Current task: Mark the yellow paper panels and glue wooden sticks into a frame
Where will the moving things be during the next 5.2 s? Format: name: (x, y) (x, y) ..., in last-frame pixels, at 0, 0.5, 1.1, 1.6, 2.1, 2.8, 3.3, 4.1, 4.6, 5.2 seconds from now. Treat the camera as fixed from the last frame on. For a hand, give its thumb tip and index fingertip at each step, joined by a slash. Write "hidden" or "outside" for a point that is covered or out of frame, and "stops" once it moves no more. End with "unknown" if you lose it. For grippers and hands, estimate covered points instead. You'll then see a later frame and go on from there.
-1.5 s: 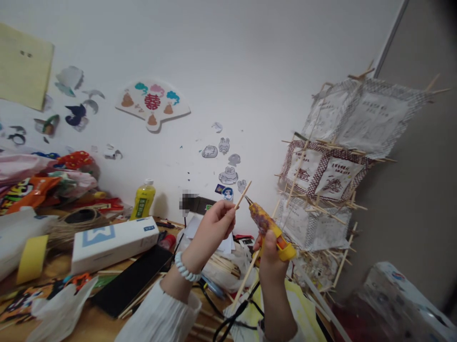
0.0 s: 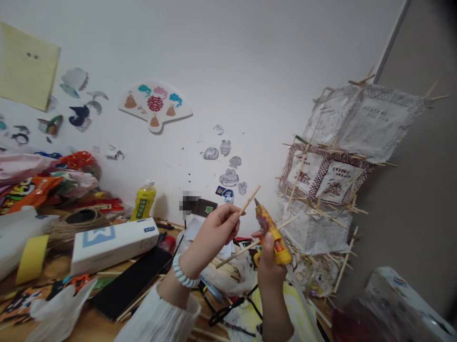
yellow hot glue gun: (272, 233) (269, 234) (269, 233) (268, 233) (263, 235) (221, 257) (216, 275) (225, 278) stops
wooden stick: (243, 209) (238, 205) (237, 206) (237, 206) (240, 209) (218, 197) (219, 199) (232, 206) (242, 211) (243, 212)
wooden stick: (256, 243) (255, 256) (254, 258) (255, 259) (250, 259) (244, 232) (245, 235) (255, 226) (262, 223) (262, 223)
left hand: (243, 212)/(241, 219) (239, 209)/(238, 216) (236, 209)/(236, 217) (234, 210)/(237, 217) (238, 212)/(239, 218) (220, 201)/(221, 205) (219, 203)/(221, 208) (231, 209)/(235, 215) (239, 214)/(245, 216) (240, 215)/(246, 217)
right hand: (267, 232)/(255, 236) (267, 234)/(257, 239) (267, 232)/(254, 229) (265, 231)/(255, 237) (253, 229)/(253, 243) (228, 251)/(224, 250) (232, 258)/(225, 239) (260, 229)/(252, 230) (264, 228)/(259, 226) (264, 227)/(259, 226)

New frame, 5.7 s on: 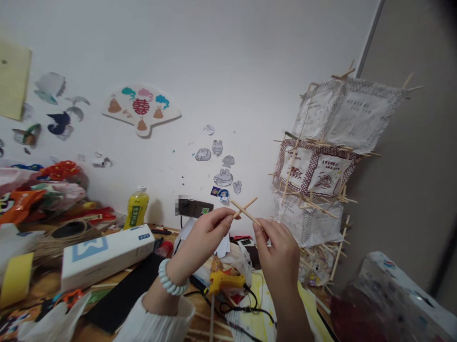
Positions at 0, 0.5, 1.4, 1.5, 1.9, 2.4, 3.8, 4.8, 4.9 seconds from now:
wooden stick: (254, 221) (252, 221) (251, 221) (251, 221) (246, 226) (245, 229) (246, 224) stops
left hand: (235, 216)/(241, 218) (235, 217)/(241, 219) (237, 213)/(238, 225) (237, 212)/(236, 226) (234, 215)/(227, 231) (235, 224)/(228, 236) (235, 216)/(222, 236) stops
right hand: (257, 225)/(252, 227) (256, 225)/(248, 228) (253, 226)/(250, 234) (252, 227)/(249, 234) (247, 229)/(245, 238) (248, 233)/(242, 239) (249, 230)/(242, 236) (251, 227)/(241, 230) (250, 226)/(241, 231)

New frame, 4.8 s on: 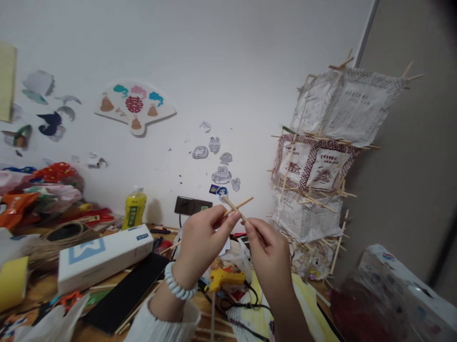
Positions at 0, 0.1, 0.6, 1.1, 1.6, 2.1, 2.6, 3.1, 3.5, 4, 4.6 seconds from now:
left hand: (236, 213)/(221, 232) (237, 213)/(220, 232) (236, 212)/(227, 231) (233, 208)/(229, 230) (225, 207)/(232, 216) (222, 205)/(227, 217) (221, 206)/(226, 218) (223, 204)/(227, 216) (221, 204)/(226, 205) (223, 203)/(228, 219) (228, 206)/(237, 215)
right hand: (248, 224)/(239, 227) (248, 223)/(239, 228) (252, 222)/(244, 227) (250, 223)/(242, 228) (254, 222)/(246, 230) (249, 224)/(245, 237) (249, 225)/(243, 236) (250, 225)/(243, 236) (252, 224)/(245, 235) (252, 224)/(243, 234) (255, 223)/(248, 232)

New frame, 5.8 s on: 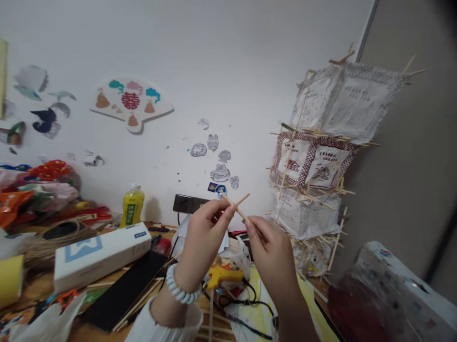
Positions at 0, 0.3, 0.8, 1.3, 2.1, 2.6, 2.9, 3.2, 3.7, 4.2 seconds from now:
left hand: (234, 206)/(235, 213) (234, 209)/(232, 218) (236, 210)/(238, 208) (235, 211)/(241, 210) (235, 212)/(242, 207) (234, 216)/(240, 203) (235, 215)/(240, 202) (235, 216)/(240, 204) (232, 205)/(232, 215) (232, 213)/(229, 220)

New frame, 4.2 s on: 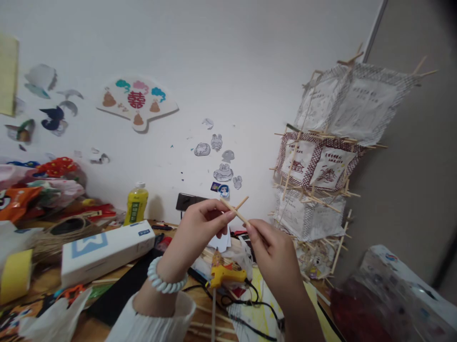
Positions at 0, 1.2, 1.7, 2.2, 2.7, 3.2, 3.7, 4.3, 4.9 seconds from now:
wooden stick: (236, 209) (253, 223) (249, 233) (248, 233) (248, 232) (249, 232) (256, 227) (252, 220) (245, 213)
wooden stick: (246, 222) (268, 234) (264, 242) (264, 243) (263, 243) (264, 242) (267, 239) (268, 228) (258, 223)
left hand: (238, 213)/(234, 220) (260, 232)/(257, 229) (251, 243)/(251, 240) (248, 245)/(251, 242) (246, 239)/(246, 240) (246, 237)/(242, 241) (251, 236)/(249, 237) (254, 224)/(254, 229) (248, 218)/(249, 223)
right hand: (250, 226)/(242, 234) (269, 237)/(260, 242) (266, 244)/(258, 252) (265, 245)/(259, 252) (264, 244)/(259, 255) (265, 244)/(258, 251) (268, 242)/(263, 254) (270, 232)/(262, 236) (261, 226)/(253, 233)

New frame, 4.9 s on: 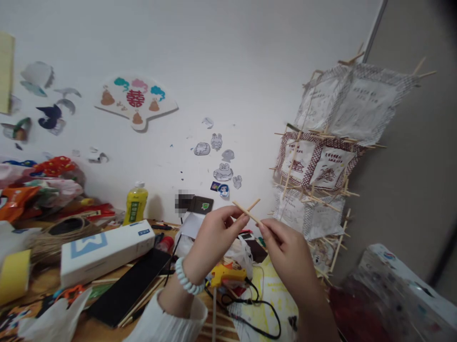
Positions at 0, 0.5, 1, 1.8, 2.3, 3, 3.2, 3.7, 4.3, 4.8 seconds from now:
wooden stick: (246, 213) (247, 217) (253, 216) (262, 232) (270, 226) (272, 227) (271, 226) (273, 227) (275, 227) (261, 225)
wooden stick: (258, 222) (259, 226) (259, 219) (277, 215) (282, 212) (283, 212) (282, 212) (288, 218) (288, 213) (285, 212)
left hand: (248, 217)/(250, 223) (248, 222)/(249, 227) (257, 222)/(259, 233) (265, 241)/(278, 240) (265, 239)/(278, 242) (265, 241)/(277, 245) (263, 239)/(276, 243) (268, 240)/(283, 232) (271, 240)/(283, 225) (261, 231)/(255, 241)
right hand: (262, 226)/(254, 232) (263, 230)/(255, 234) (265, 222)/(257, 215) (277, 218)/(272, 216) (284, 218)/(276, 210) (285, 219)/(276, 210) (285, 219)/(277, 209) (287, 221)/(289, 205) (290, 217)/(291, 209) (285, 217)/(286, 205)

